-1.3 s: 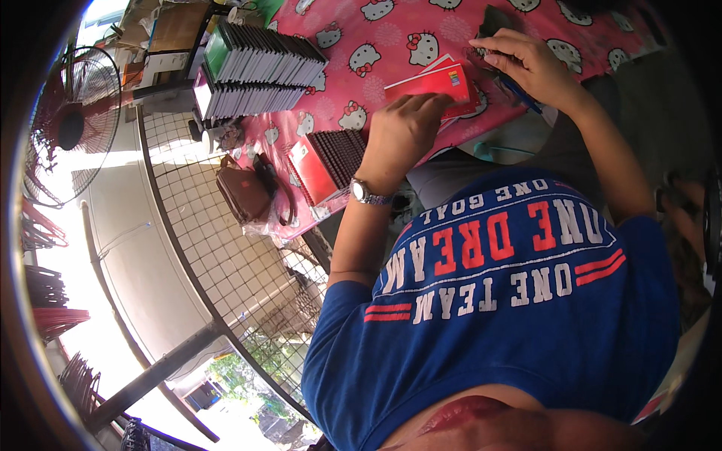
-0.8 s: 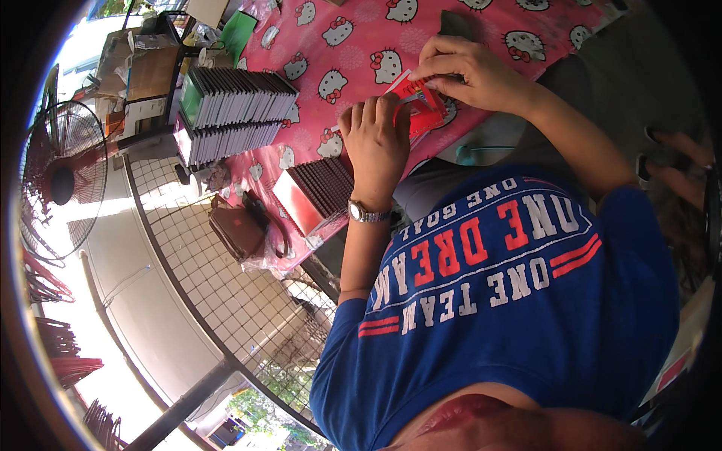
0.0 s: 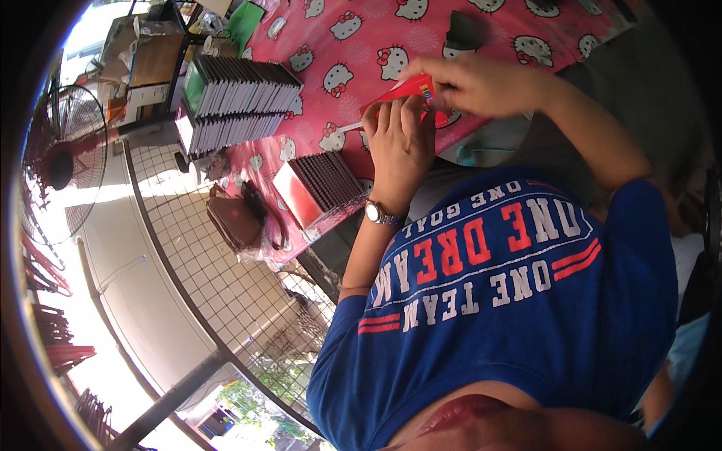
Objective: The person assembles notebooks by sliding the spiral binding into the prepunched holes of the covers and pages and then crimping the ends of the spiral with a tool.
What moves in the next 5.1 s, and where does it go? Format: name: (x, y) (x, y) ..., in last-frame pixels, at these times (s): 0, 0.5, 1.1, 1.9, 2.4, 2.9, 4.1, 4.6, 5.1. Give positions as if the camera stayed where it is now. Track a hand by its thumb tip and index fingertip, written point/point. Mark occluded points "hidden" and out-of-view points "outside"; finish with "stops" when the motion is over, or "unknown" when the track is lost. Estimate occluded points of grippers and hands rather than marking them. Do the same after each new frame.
red spiral notebook: (395, 103) (390, 111) (408, 110) (401, 108) (394, 96) (382, 92) (362, 99) (295, 191) (295, 193)
dark green block: (466, 30) (439, 87) (421, 82) (392, 70) (462, 24) (463, 18) stops
blue-handled pliers: (494, 90) (494, 90) (494, 90) (494, 90) (494, 90) (469, 83) (418, 141) (484, 76) (484, 76)
left hand: (424, 113)/(419, 101) (420, 122)/(403, 108) (421, 116)/(394, 100) (388, 115)/(367, 107) (361, 115)/(354, 111) (355, 118)/(342, 110) (346, 134)/(340, 119) (293, 174)/(268, 160) (294, 184)/(274, 172)
right hand: (436, 96)/(410, 82) (456, 92)/(411, 81) (437, 91)/(408, 77) (407, 96)/(391, 84) (468, 53)/(457, 19) (469, 87)/(464, 52) (412, 152)/(394, 137) (481, 46)/(482, 33) outside

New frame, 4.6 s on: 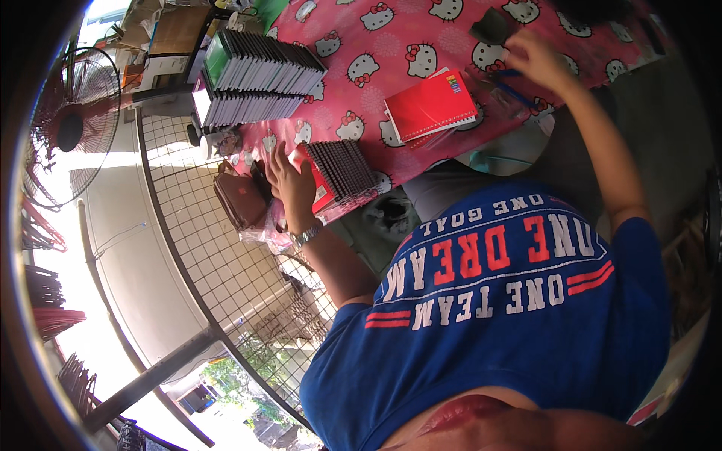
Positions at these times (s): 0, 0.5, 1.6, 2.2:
left hand: (307, 160)/(283, 143) (307, 171)/(287, 157) (446, 86)/(424, 87) (444, 100)/(428, 90)
right hand: (508, 55)/(511, 43) (553, 4)/outside (471, 81)/(452, 70) (459, 85)/(440, 76)

